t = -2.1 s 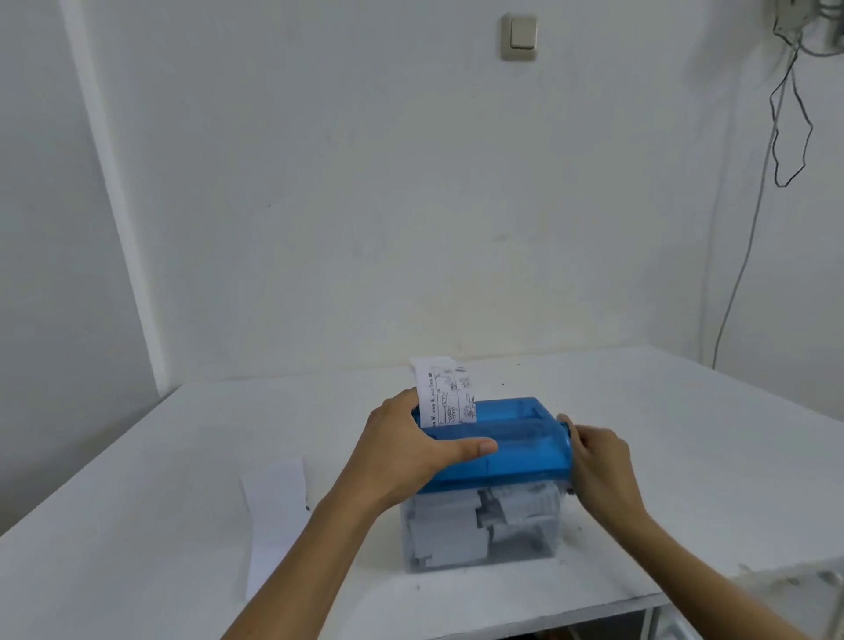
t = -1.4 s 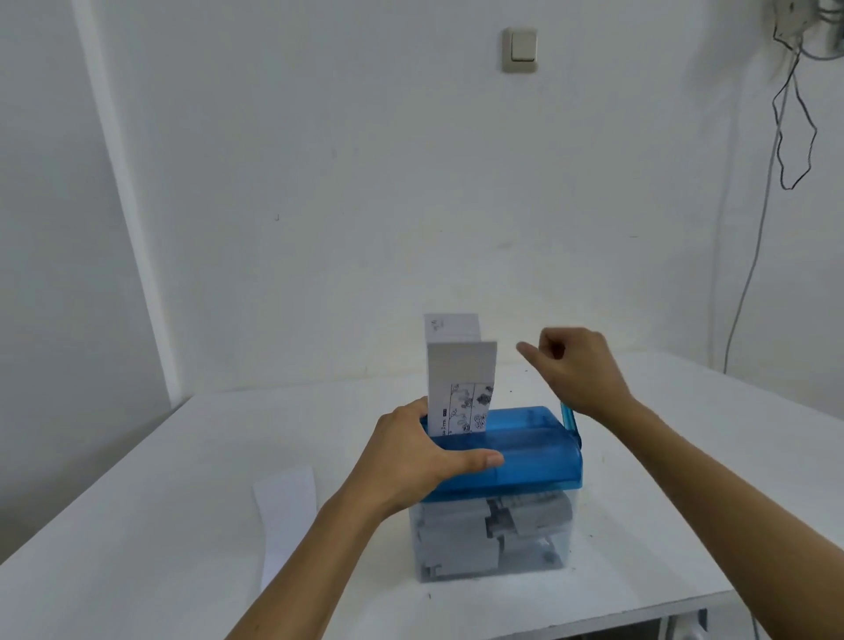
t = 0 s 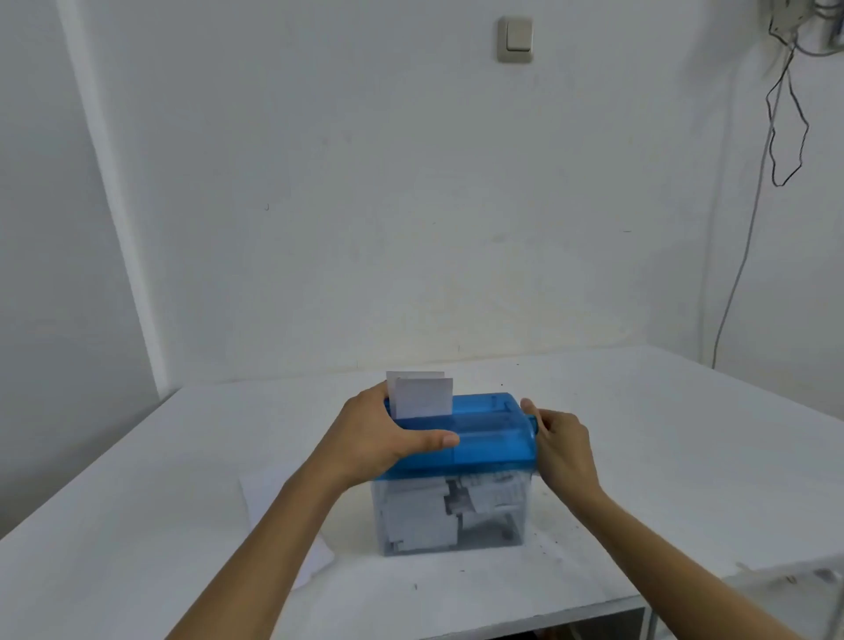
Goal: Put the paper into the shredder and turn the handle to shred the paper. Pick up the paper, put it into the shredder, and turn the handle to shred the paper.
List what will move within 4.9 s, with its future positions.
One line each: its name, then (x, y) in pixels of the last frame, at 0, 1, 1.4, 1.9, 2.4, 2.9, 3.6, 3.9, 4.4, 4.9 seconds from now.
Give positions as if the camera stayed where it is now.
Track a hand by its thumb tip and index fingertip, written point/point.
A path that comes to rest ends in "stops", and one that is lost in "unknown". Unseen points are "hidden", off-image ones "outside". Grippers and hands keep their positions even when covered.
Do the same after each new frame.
blue-lidded hand-crank paper shredder: (456, 472) (441, 473) stops
plain white paper strip: (266, 505) (266, 505) (266, 505) (266, 505) (266, 505) (266, 505) (261, 534) (264, 499) (268, 502) (276, 495)
left hand: (461, 431)/(425, 384) (437, 436)/(416, 390) (439, 435)/(415, 389) (440, 438)/(417, 392) (436, 413)/(417, 383) (234, 426)/(253, 448) (246, 517)/(244, 497) (246, 503)/(243, 485) (256, 502)/(244, 480) (241, 509)/(221, 487)
right hand: (522, 403)/(520, 441) (509, 405)/(508, 413) (521, 475)/(528, 472) (506, 360)/(514, 368) (466, 334)/(462, 323) (267, 460)/(256, 447) (283, 528)/(296, 474) (294, 501)/(302, 469) (296, 489)/(307, 468) (306, 490)/(311, 474)

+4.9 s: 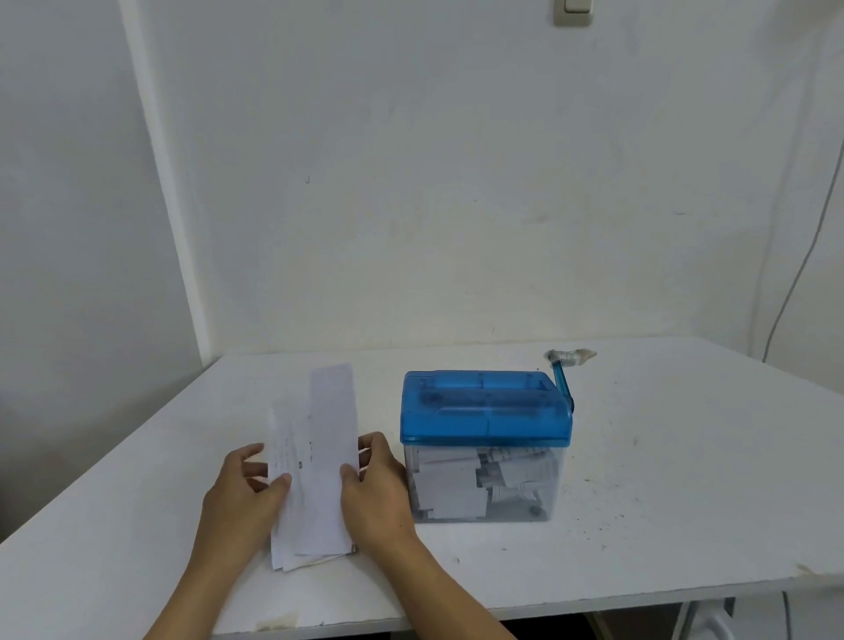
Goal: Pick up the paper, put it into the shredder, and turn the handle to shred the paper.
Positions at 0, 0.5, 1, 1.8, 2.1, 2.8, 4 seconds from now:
plain white paper strip: (327, 462) (330, 460) (305, 447) (452, 279) (457, 356) (459, 354) (465, 361)
left hand: (286, 474)/(267, 451) (304, 470)/(308, 490) (297, 439)/(310, 442) (434, 333)/(443, 333) (425, 367)/(443, 357) (426, 361)/(435, 366) (433, 369)/(437, 369)
right hand: (350, 460)/(353, 444) (350, 457)/(351, 441) (325, 442)/(323, 417) (458, 315)/(452, 324) (461, 347)/(472, 366) (469, 357)/(477, 372) (466, 370)/(482, 381)

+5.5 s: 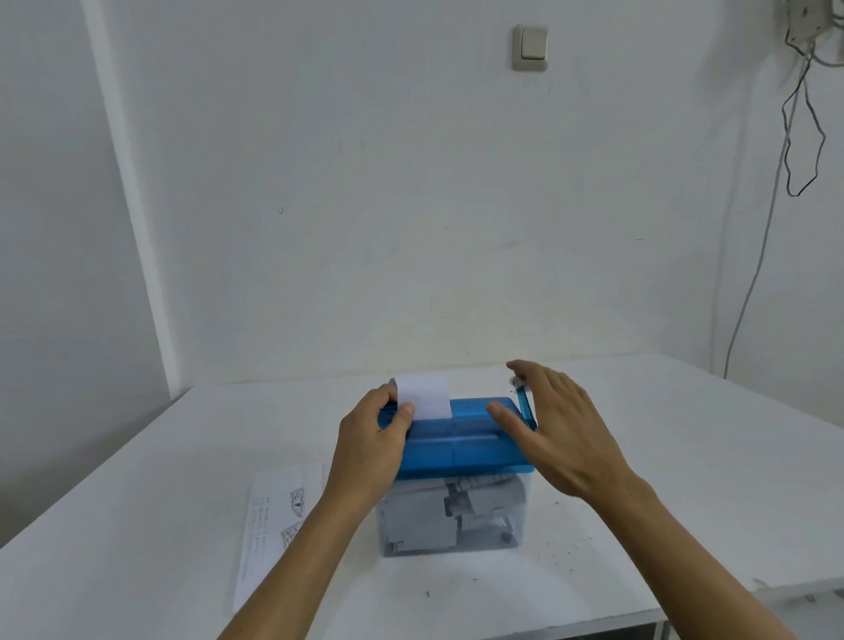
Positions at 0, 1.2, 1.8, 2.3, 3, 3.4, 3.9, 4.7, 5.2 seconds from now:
left hand: (406, 400)/(411, 408) (464, 435)/(425, 390) (461, 437)/(424, 394) (463, 446)/(433, 403) (464, 438)/(425, 391) (462, 443)/(427, 398) (465, 444)/(424, 390) (465, 452)/(440, 396) (466, 451)/(440, 394)
right hand: (495, 404)/(508, 367) (496, 346)/(525, 358) (532, 436)/(528, 457) (545, 410)/(554, 395) (538, 490)/(557, 509) (541, 366)/(541, 368) (536, 458)/(538, 498) (531, 345)/(541, 368) (532, 455)/(541, 478)

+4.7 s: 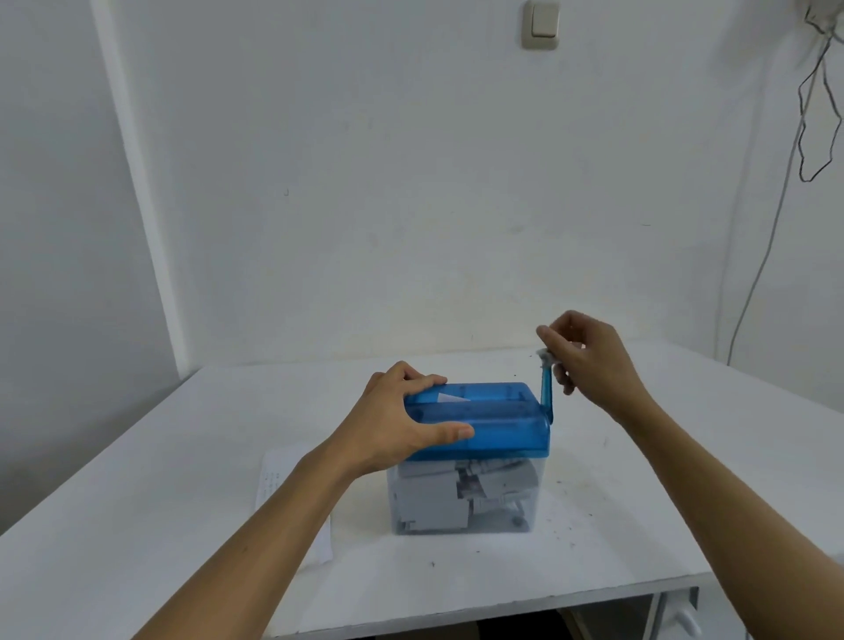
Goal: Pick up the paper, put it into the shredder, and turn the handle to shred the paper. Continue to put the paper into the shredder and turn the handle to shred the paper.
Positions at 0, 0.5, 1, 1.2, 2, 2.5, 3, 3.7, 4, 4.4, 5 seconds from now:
white paper strip with printed diagrams: (278, 483) (278, 483) (278, 483) (278, 483) (278, 483) (278, 483) (280, 488) (295, 464) (279, 441) (326, 321) (439, 362)
left hand: (472, 429)/(447, 376) (472, 428)/(446, 374) (474, 427)/(446, 375) (475, 428)/(446, 377) (320, 342)/(337, 339) (256, 472)/(270, 448) (241, 474)/(233, 456) (288, 480)/(298, 486) (278, 460)/(291, 481) (307, 314)/(331, 321) (424, 378)/(423, 364)
right hand: (537, 327)/(547, 349) (536, 436)/(544, 457) (554, 426)/(582, 456) (541, 340)/(546, 378) (376, 329)/(377, 318) (250, 502)/(314, 472) (294, 509)/(313, 464) (312, 468)/(326, 425) (296, 463)/(305, 404) (348, 348)/(353, 350) (442, 383)/(450, 388)

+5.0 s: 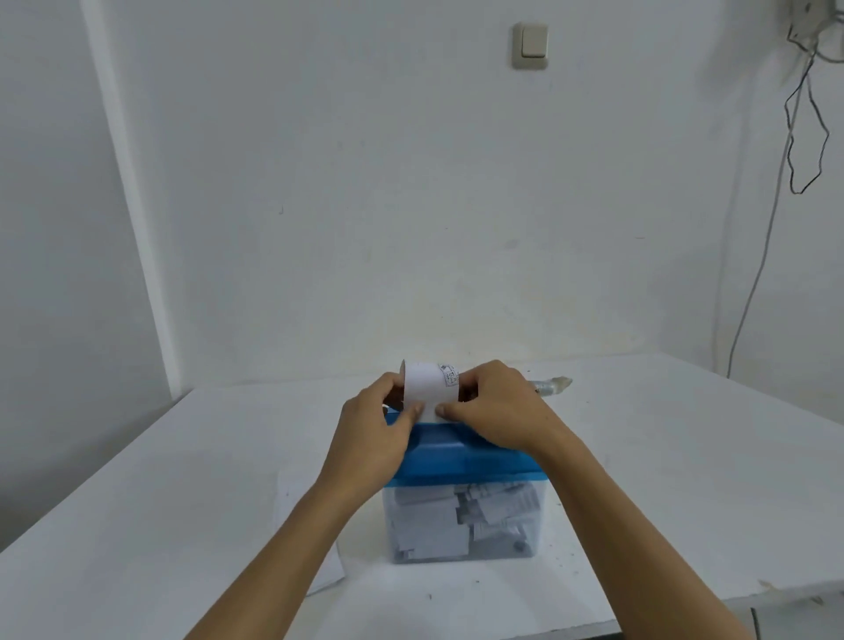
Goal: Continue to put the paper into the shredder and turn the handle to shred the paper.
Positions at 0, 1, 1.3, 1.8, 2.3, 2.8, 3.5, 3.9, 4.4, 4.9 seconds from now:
white paper strip with printed diagrams: (430, 388) (428, 401) (432, 399) (436, 403) stops
left hand: (418, 399)/(417, 384) (415, 404)/(418, 401) (416, 404)/(418, 402) (416, 406)/(418, 404) (465, 434)/(432, 399) (476, 425)/(435, 399) (481, 434)/(442, 403) (490, 435)/(449, 404) (489, 437)/(444, 395) (489, 431)/(443, 394)
right hand: (437, 404)/(445, 408) (488, 399)/(507, 368) (514, 435)/(521, 383) (515, 436)/(529, 409) (517, 446)/(541, 433) (566, 492)/(560, 479) (534, 394)/(542, 412) (555, 476)/(546, 511) (537, 368)/(546, 373) (543, 460)/(543, 500)

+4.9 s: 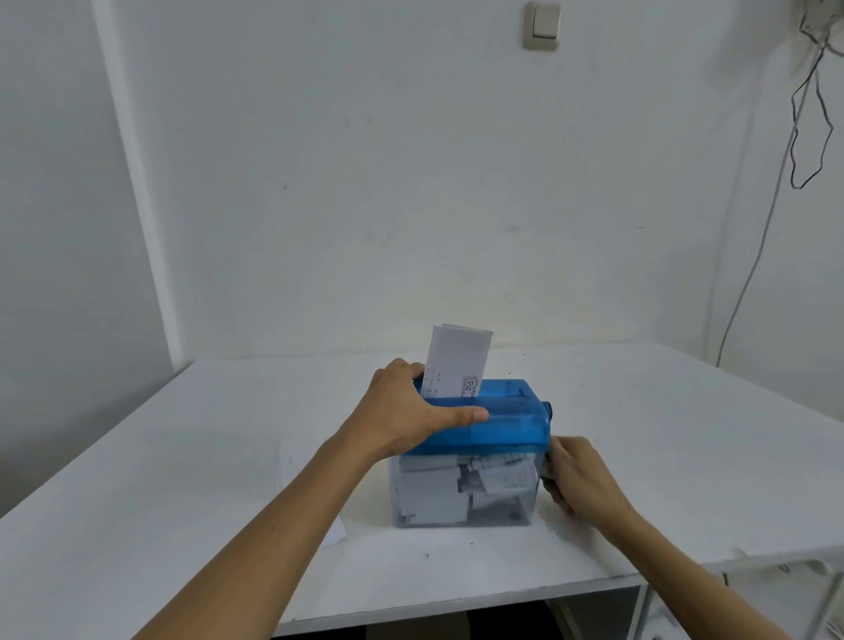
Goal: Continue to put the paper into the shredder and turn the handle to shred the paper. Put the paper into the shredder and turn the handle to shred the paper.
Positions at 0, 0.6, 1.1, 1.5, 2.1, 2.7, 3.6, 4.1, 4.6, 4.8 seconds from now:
left hand: (488, 403)/(444, 369) (488, 411)/(444, 378) (485, 410)/(454, 384) (485, 412)/(454, 372) (485, 409)/(449, 371) (488, 412)/(454, 376) (438, 437)/(413, 388) (380, 412)/(361, 384) (270, 482)/(275, 457) (282, 486)/(287, 463)
right hand: (537, 436)/(535, 472) (519, 353)/(532, 367) (552, 429)/(552, 484) (552, 370)/(561, 390) (535, 432)/(533, 472) (534, 347)/(547, 356) (478, 449)/(459, 381) (425, 401)/(396, 374) (286, 512)/(332, 488) (289, 510)/(320, 478)

